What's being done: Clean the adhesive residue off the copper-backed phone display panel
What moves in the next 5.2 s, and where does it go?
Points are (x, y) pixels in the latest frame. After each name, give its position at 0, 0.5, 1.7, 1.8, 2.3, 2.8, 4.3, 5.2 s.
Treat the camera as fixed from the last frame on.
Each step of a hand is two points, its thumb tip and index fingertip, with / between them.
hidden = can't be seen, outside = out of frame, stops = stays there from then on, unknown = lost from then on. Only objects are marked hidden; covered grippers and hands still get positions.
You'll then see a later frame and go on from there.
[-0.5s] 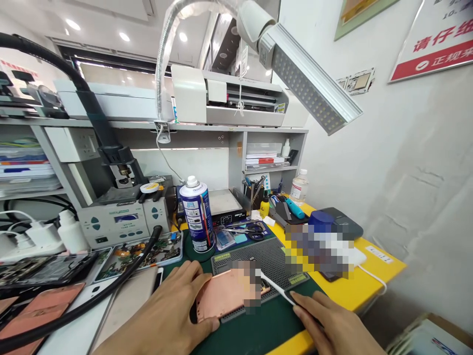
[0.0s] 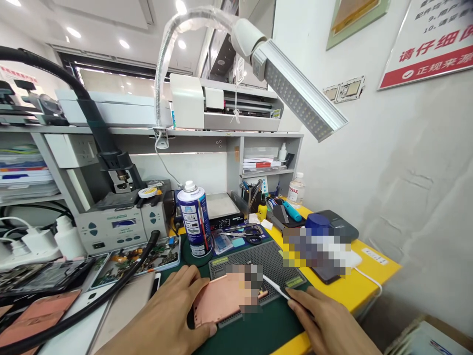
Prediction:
copper-backed phone display panel: (228, 296) (228, 296) (227, 309) (225, 310) (225, 308) (226, 306) stops
white and black toothbrush: (287, 297) hidden (288, 295) (283, 290) (297, 288) (296, 288) (286, 284) (293, 289)
left hand: (213, 322)/(208, 304) (212, 324)/(208, 306) (198, 344)/(205, 309) (198, 343)/(205, 309) (193, 330)/(204, 304) (193, 328)/(204, 298) (203, 327)/(211, 291) (202, 326)/(214, 289)

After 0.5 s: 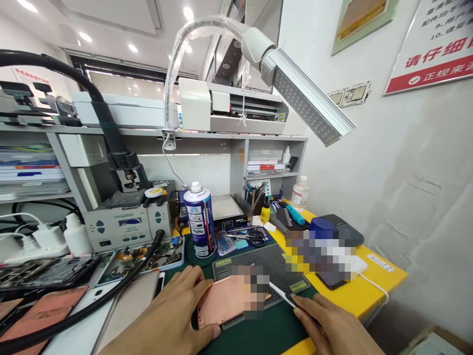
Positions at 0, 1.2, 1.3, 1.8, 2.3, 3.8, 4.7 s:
copper-backed phone display panel: (231, 298) (231, 311) (229, 312) (228, 309) (229, 308) stops
white and black toothbrush: hidden (292, 299) (287, 294) (301, 292) (300, 292) (289, 287) (297, 293)
left hand: (216, 325)/(211, 307) (202, 345)/(208, 310) (202, 344)/(208, 309) (197, 331)/(208, 305) (196, 329)/(208, 299) (206, 328)/(214, 292) (206, 326)/(218, 290)

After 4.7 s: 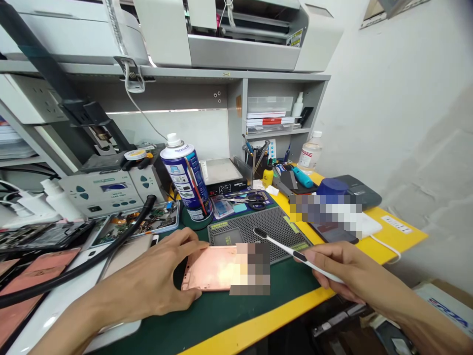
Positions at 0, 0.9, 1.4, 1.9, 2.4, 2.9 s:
white and black toothbrush: (298, 256) (297, 252) (299, 245) (299, 251) (302, 256) (305, 270)
right hand: (302, 250)/(320, 280) (298, 252)/(290, 248) (302, 247)/(295, 244) (303, 252)/(300, 261) (303, 258)/(293, 255) (312, 278)/(298, 262)

